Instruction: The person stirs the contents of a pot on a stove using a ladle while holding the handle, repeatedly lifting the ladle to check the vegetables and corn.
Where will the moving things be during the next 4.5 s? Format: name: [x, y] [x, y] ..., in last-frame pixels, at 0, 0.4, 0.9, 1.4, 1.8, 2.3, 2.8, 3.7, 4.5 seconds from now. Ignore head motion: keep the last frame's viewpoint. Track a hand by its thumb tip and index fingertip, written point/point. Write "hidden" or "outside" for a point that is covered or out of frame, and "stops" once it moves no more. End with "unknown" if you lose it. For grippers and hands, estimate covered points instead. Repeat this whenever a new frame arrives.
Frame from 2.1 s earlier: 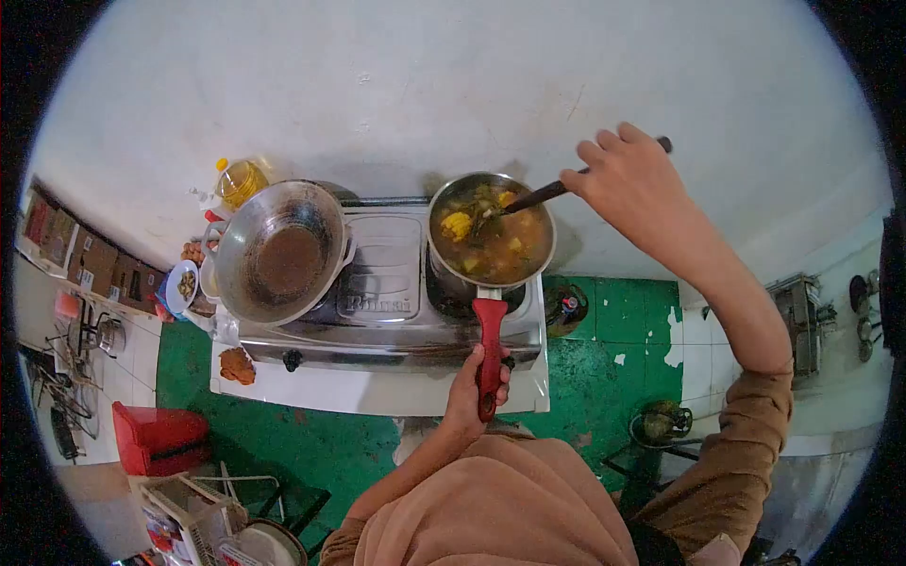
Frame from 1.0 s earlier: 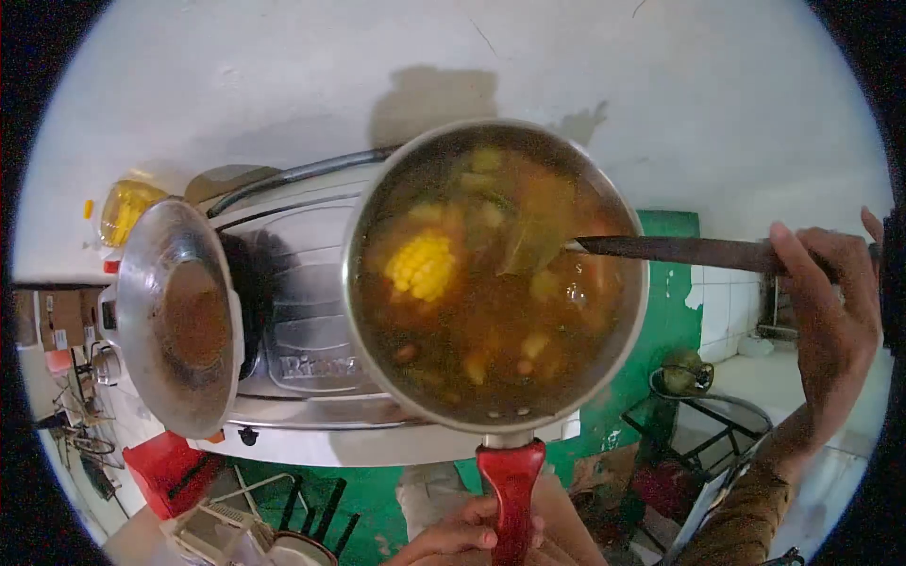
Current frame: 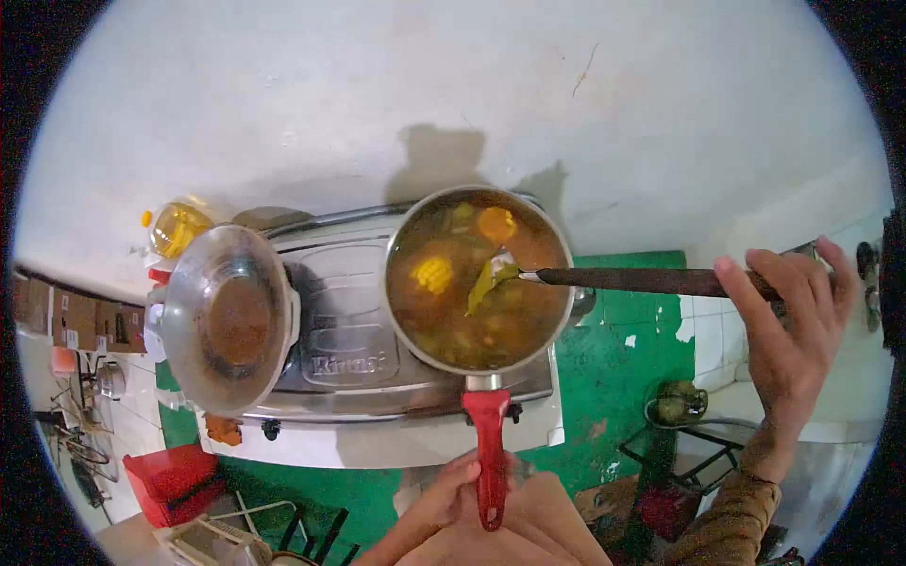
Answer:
metal ladle with dark handle: [616, 280] [604, 305] [579, 286] [582, 272] [567, 259] [540, 267] [575, 279] [626, 289] [516, 238]
right hand: [756, 304]/[741, 263] [718, 323]/[700, 284] [673, 319]/[667, 292] [685, 325]/[681, 290] [658, 271]/[637, 241] [590, 256]/[600, 248] [643, 270]/[655, 248] [761, 332]/[748, 295] [572, 226]/[574, 217]

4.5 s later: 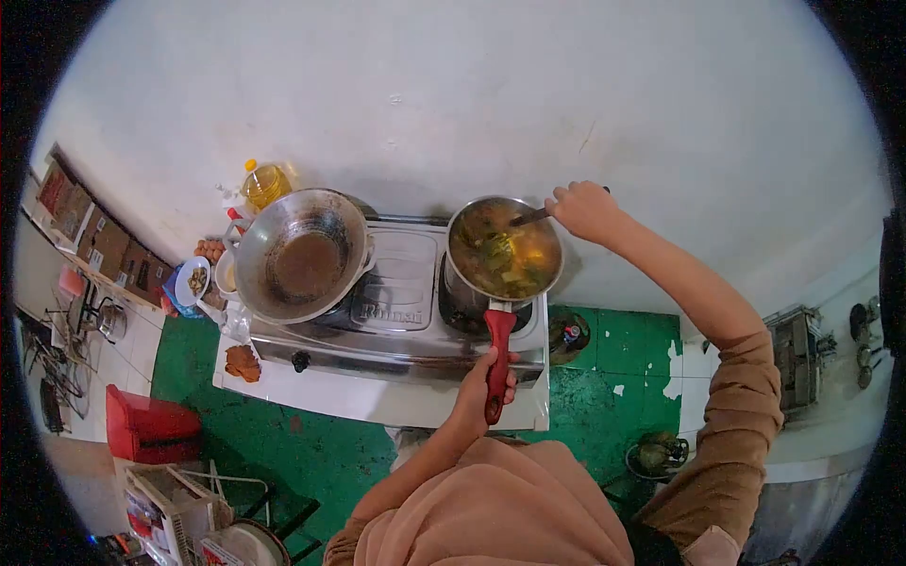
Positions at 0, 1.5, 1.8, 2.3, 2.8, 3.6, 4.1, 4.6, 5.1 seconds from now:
metal ladle with dark handle: [531, 216] [585, 236] [601, 265] [563, 275] [561, 269] [577, 221] [541, 223] [518, 224] [549, 239]
right hand: [562, 212]/[564, 209] [669, 263]/[649, 234] [669, 273]/[660, 256] [597, 275]/[597, 269] [601, 263]/[601, 263] [648, 228]/[623, 212] [590, 228]/[574, 216] [553, 225]/[546, 214] [587, 230]/[584, 229]

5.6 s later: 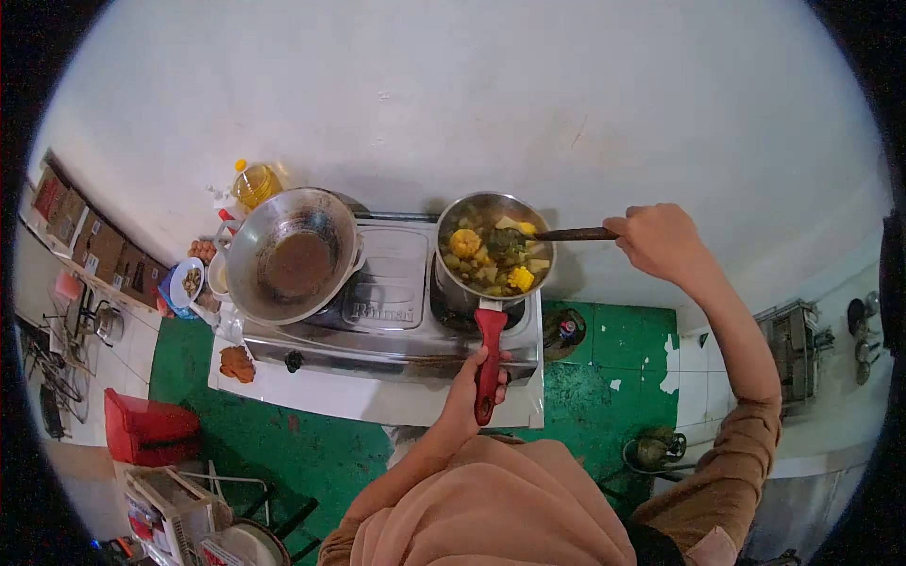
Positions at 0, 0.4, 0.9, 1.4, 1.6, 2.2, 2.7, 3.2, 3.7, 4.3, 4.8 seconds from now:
metal ladle with dark handle: [563, 235] [572, 221] [546, 209] [539, 223] [539, 228] [561, 229] [565, 242] [580, 236] [540, 223] [547, 231] [565, 238]
right hand: [629, 240]/[619, 228] [646, 244]/[630, 219] [599, 222]/[578, 202] [575, 222]/[575, 222] [574, 223]/[576, 221] [616, 242]/[612, 232] [634, 280]/[621, 255] [642, 286]/[632, 256] [575, 232]/[571, 223] [573, 218]/[587, 215] [613, 239]/[615, 237]

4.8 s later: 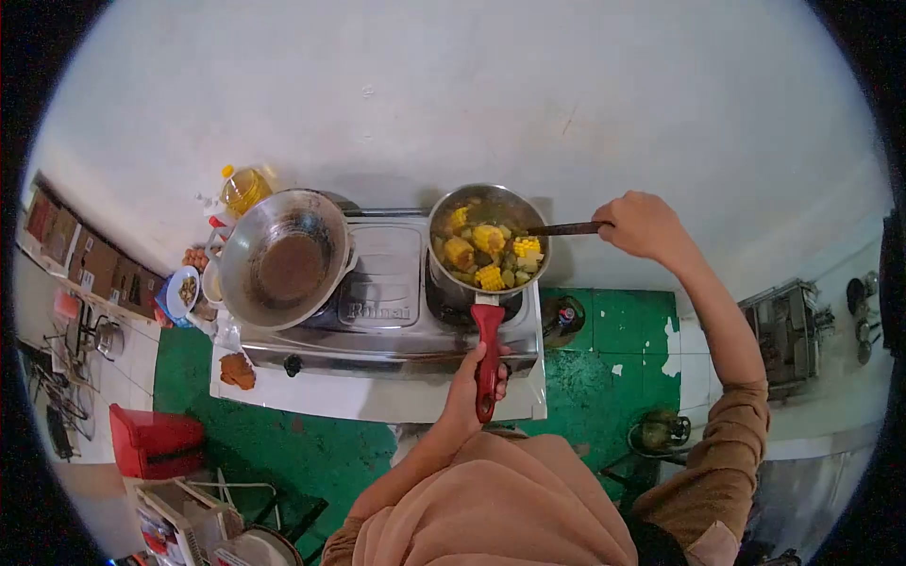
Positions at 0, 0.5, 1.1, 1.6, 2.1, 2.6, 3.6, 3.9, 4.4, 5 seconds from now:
metal ladle with dark handle: [559, 229] [570, 243] [599, 223] [567, 249] [543, 265] [554, 243] [567, 243] [568, 214] [521, 224] [495, 212]
right hand: [609, 228]/[611, 226] [639, 282]/[622, 252] [680, 238]/[662, 222] [615, 238]/[620, 237] [571, 261]/[575, 261] [601, 231]/[600, 231] [622, 257]/[607, 240] [652, 225]/[625, 213] [584, 217]/[557, 213] [533, 202]/[522, 198]

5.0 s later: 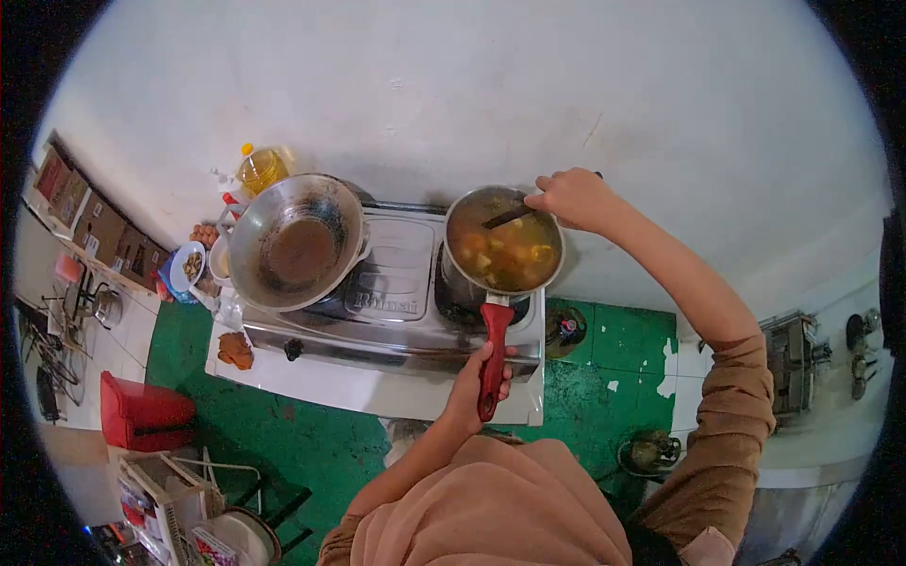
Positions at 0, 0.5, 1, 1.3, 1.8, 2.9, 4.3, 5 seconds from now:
metal ladle with dark handle: [514, 214] [537, 221] [565, 227] [576, 216] [542, 216] [557, 222] [591, 259] [568, 250]
right hand: [552, 208]/[542, 203] [579, 216]/[562, 207] [632, 240]/[616, 224] [654, 242]/[630, 219] [585, 228]/[568, 211] [598, 217]/[588, 213] [666, 302]/[653, 276] [630, 282]/[615, 259]

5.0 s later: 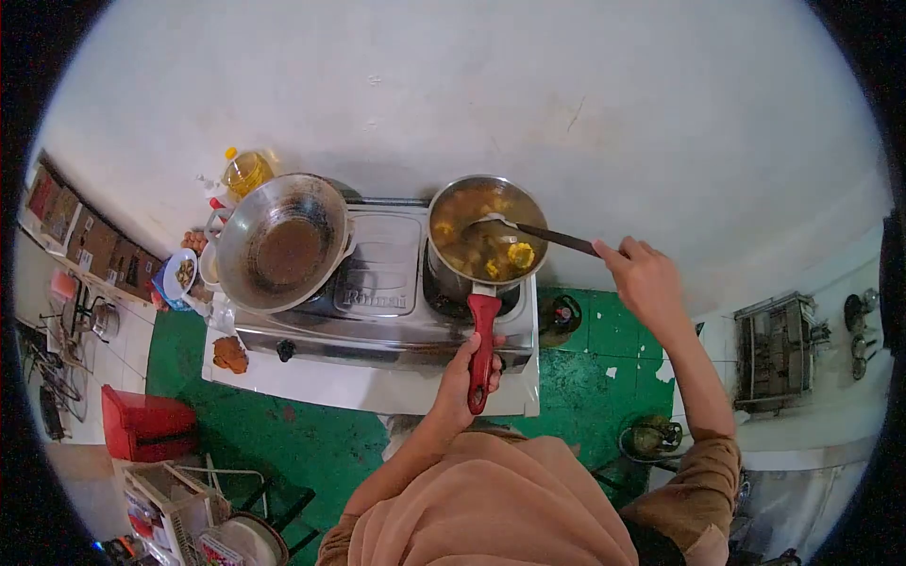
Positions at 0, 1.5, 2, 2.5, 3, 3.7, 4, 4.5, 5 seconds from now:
metal ladle with dark handle: [552, 236] [534, 195] [513, 211] [547, 211] [564, 219] [566, 237] [559, 247] [584, 248] [559, 251]
right hand: [618, 266]/[602, 244] [577, 210]/[566, 193] [528, 202]/[534, 199] [577, 195]/[585, 195] [610, 213]/[601, 210] [619, 268]/[613, 247] [621, 290]/[612, 265] [662, 288]/[652, 262] [625, 280]/[612, 257]

